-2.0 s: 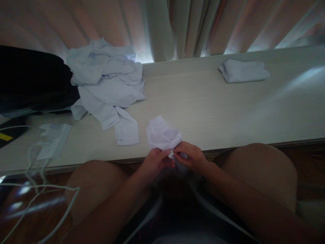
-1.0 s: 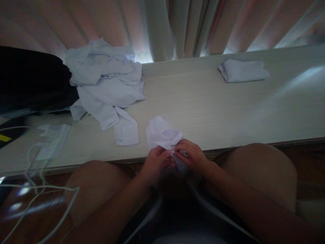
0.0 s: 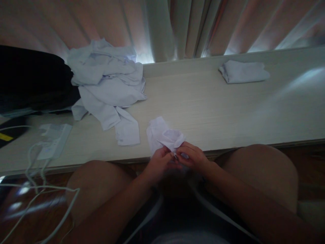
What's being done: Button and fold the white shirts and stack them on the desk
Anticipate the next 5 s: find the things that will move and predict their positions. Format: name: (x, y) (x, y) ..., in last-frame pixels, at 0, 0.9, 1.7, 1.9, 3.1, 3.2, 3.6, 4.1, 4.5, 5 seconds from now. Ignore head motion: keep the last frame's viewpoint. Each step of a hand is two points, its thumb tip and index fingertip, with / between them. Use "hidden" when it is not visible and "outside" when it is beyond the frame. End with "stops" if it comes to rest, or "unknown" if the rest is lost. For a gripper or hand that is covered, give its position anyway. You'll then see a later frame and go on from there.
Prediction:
white collared button-up shirt: (168, 144) (169, 145) (170, 145) (171, 146) (171, 144) (171, 144) (169, 148) (177, 149) (177, 155) (176, 156)
left hand: (179, 153)/(179, 151) (173, 149)/(172, 149) (170, 147)/(168, 157) (171, 147)/(169, 155) (171, 145)/(169, 153) (170, 144)/(169, 153) (168, 132)/(166, 143) (154, 124)/(153, 130) (176, 122)/(178, 121) (174, 137)/(171, 139)
right hand: (178, 156)/(176, 156) (177, 155)/(175, 154) (177, 154)/(180, 153) (177, 152)/(181, 152) (177, 148)/(180, 150) (177, 148)/(179, 150) (168, 158)/(167, 144) (191, 142)/(184, 135) (187, 147)/(181, 133) (190, 159)/(183, 145)

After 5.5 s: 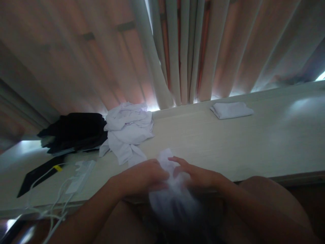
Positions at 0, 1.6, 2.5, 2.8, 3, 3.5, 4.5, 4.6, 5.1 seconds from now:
white collared button-up shirt: (174, 190) (177, 152) (180, 162) (179, 163) (179, 163) (176, 160) stops
left hand: (168, 187)/(163, 189) (161, 105)/(159, 98) (172, 146)/(173, 144) (173, 144)/(170, 146) (172, 144)/(170, 143) (173, 141)/(172, 141) stops

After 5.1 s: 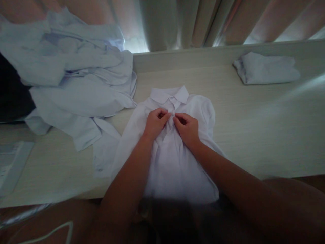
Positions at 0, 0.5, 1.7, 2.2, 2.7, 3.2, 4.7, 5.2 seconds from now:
white collared button-up shirt: (173, 148) (173, 148) (173, 148) (173, 148) (173, 148) (173, 148) (173, 149) (174, 155)
left hand: (171, 114)/(168, 118) (171, 115)/(171, 120) (173, 117)/(173, 120) (173, 118)/(172, 119) (173, 117)/(171, 120) (173, 116)/(171, 118) (167, 116)/(167, 122) (168, 140)/(165, 140)
right hand: (175, 118)/(172, 115) (174, 119)/(173, 115) (175, 117)/(179, 115) (176, 116)/(181, 115) (175, 116)/(179, 115) (177, 115)/(179, 114) (178, 117)/(183, 114) (186, 136)/(189, 134)

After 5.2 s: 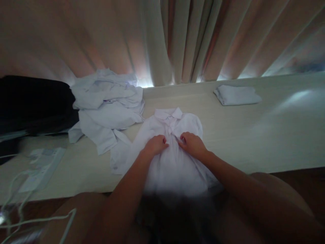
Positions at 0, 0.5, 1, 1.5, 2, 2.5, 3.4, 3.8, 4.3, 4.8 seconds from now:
left hand: (167, 145)/(164, 145) (160, 148)/(160, 148) (162, 149)/(159, 152) (171, 148)/(165, 150) (172, 151)/(166, 153) (174, 156)/(169, 155) (171, 155)/(170, 158) (168, 154)/(168, 159) (169, 156)/(170, 160) (170, 151)/(172, 160)
right hand: (180, 141)/(182, 140) (186, 139)/(185, 141) (187, 138)/(187, 142) (177, 149)/(176, 148) (174, 151)/(173, 148) (174, 154)/(171, 151) (174, 156)/(170, 154) stops

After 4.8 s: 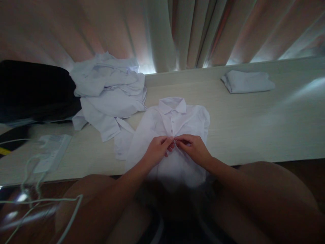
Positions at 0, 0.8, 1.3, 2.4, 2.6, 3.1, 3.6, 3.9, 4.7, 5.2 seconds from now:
left hand: (173, 138)/(175, 147) (173, 142)/(173, 149) (174, 143)/(174, 150) (173, 145)/(173, 151) (173, 145)/(173, 151) (175, 144)/(174, 148) stops
right hand: (178, 143)/(172, 141) (176, 144)/(174, 141) (175, 144)/(176, 142) stops

